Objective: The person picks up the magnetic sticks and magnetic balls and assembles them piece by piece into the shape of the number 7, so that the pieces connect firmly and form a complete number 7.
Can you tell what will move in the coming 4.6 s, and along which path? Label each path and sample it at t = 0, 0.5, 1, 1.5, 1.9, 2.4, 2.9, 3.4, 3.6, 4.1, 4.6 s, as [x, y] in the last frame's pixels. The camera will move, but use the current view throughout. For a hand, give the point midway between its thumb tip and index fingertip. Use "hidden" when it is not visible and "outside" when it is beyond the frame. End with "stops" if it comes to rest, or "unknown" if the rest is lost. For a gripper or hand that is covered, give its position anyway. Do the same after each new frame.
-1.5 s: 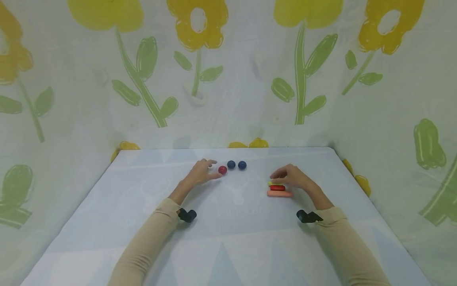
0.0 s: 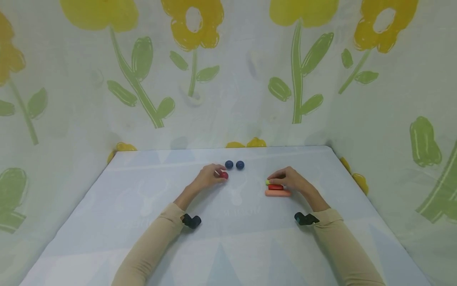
short yellow-green magnetic stick: [271, 182] [271, 182] [271, 182] [270, 182] [269, 180] [258, 179] [243, 180] [238, 182] stops
right hand: [269, 182] [269, 182] [269, 182] [269, 181] [267, 179] [255, 178] [241, 181] [235, 181] [234, 182] [233, 181] [238, 178]

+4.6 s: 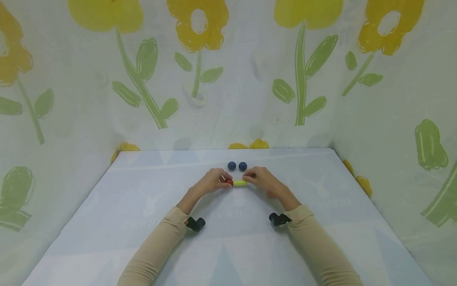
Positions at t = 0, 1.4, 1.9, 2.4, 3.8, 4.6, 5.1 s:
dark blue magnetic ball: [243, 166] [243, 166] [243, 166] [243, 166] [252, 175] [253, 180] [254, 183]
right hand: [241, 179] [242, 168] [242, 168] [243, 168] [252, 178] [252, 183] [253, 186]

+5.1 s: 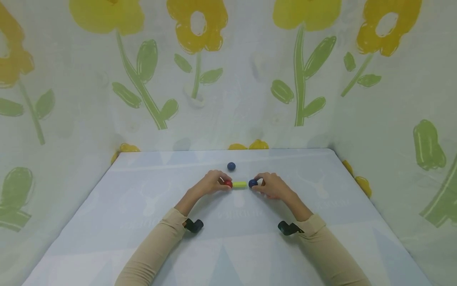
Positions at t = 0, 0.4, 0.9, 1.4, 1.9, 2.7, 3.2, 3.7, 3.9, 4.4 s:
right hand: [252, 186] [251, 187] [250, 186] [259, 185] [269, 191] [274, 195] stops

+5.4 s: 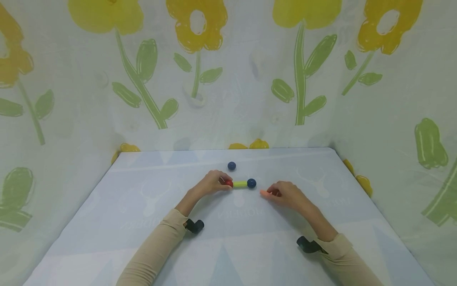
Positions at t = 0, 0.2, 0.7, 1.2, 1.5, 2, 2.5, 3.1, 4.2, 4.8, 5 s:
long peach magnetic stick: [268, 196] [267, 196] [265, 198] [263, 200] [259, 201] [256, 201] [255, 200] [254, 199] stops
left hand: [230, 186] [230, 186] [230, 186] [230, 186] [230, 186] [230, 186] [230, 186] [231, 186] [232, 190] [247, 196] [250, 195]
right hand: [266, 196] [264, 195] [261, 196] [257, 197] [256, 197] [253, 197] [252, 196] [252, 193] stops

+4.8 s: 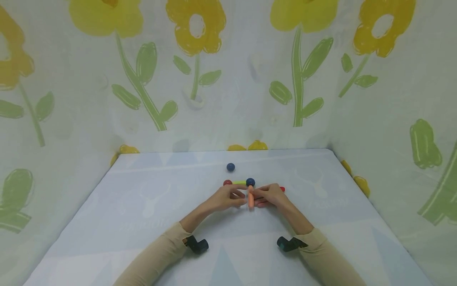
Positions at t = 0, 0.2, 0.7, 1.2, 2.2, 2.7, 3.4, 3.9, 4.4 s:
short red magnetic stick: [282, 189] [282, 189] [282, 189] [282, 189] [282, 189] [282, 189] [275, 189] [272, 191] [266, 195]
right hand: [250, 192] [250, 192] [252, 192] [252, 193] [269, 186] [274, 187] [275, 190] [271, 193] [264, 199]

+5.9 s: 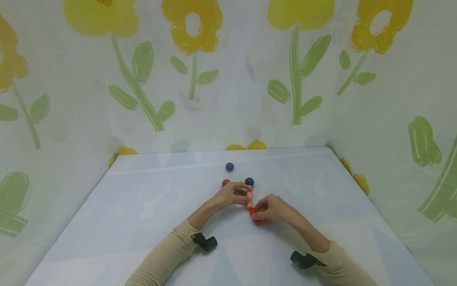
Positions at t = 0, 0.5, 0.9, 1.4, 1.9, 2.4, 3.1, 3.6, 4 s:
left hand: [249, 196] [251, 196] [250, 196] [250, 194] [250, 194] [241, 188] [226, 167] stops

